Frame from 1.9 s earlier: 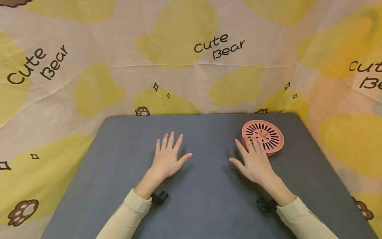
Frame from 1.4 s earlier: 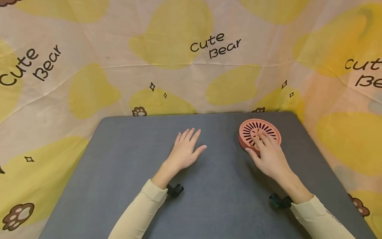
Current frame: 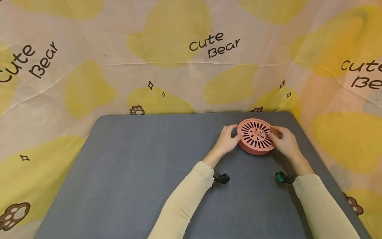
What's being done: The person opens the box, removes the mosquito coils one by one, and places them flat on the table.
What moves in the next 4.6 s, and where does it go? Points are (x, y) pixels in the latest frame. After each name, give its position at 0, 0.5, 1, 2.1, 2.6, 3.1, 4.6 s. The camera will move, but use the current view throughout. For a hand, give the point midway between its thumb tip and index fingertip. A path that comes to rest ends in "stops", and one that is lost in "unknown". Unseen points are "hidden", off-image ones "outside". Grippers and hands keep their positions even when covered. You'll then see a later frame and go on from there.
round pink box base: (256, 140) (256, 140) (256, 141) (226, 141) (208, 143) (198, 147) (198, 148)
pink slotted lid: (257, 135) (257, 135) (256, 135) (226, 135) (208, 137) (198, 141) (198, 143)
left hand: (238, 129) (240, 131) (239, 132) (210, 133) (191, 135) (181, 140) (181, 139)
right hand: (268, 130) (268, 131) (266, 132) (238, 133) (220, 135) (210, 141) (202, 136)

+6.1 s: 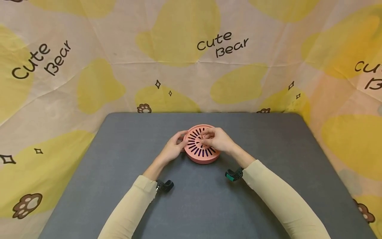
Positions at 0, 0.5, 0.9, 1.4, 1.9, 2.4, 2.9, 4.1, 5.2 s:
pink slotted lid: (202, 141) (209, 140) (220, 134) (236, 127) (240, 125) (236, 125) (232, 127) stops
right hand: (198, 138) (205, 136) (218, 128) (233, 122) (239, 119) (234, 119) (230, 121) (221, 120) (195, 136)

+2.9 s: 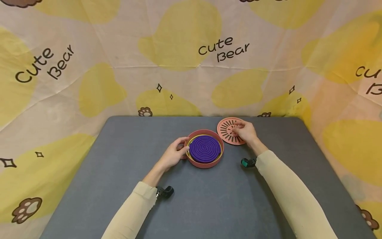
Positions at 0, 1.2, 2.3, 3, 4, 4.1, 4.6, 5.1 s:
purple mosquito coil: (205, 149) (205, 149) (204, 149) (204, 149) (206, 149) (205, 149) (207, 146) (216, 141)
right hand: (231, 125) (222, 124) (196, 140) (196, 143) (198, 139) (198, 139) (201, 134) (211, 128)

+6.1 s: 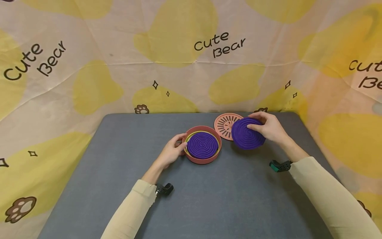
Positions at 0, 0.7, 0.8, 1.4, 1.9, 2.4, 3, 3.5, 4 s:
purple mosquito coil: (248, 133) (264, 134) (265, 136) (266, 139) stops
right hand: (246, 121) (264, 123) (265, 124) (267, 130) (266, 128) (255, 124) (237, 127) (219, 131) (206, 132)

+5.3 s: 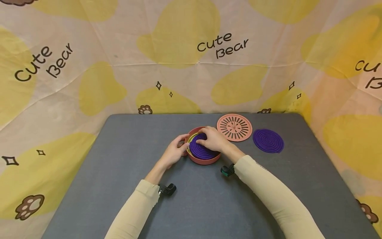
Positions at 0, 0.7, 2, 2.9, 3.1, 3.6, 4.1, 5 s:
purple mosquito coil: (205, 146) (205, 146) (206, 144) (207, 142) (210, 140) (221, 139) (233, 141) (261, 144)
right hand: (195, 138) (195, 138) (197, 133) (200, 129) (204, 127) (215, 126) (227, 127) (258, 131)

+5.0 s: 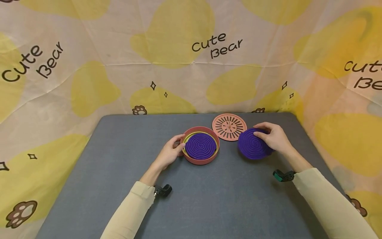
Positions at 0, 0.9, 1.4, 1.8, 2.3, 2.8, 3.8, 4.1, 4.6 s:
purple mosquito coil: (255, 143) (287, 151) (296, 154) stops
right hand: (253, 130) (287, 138) (294, 142) (295, 143) (289, 140) (268, 134) (233, 132) (225, 132) (214, 129)

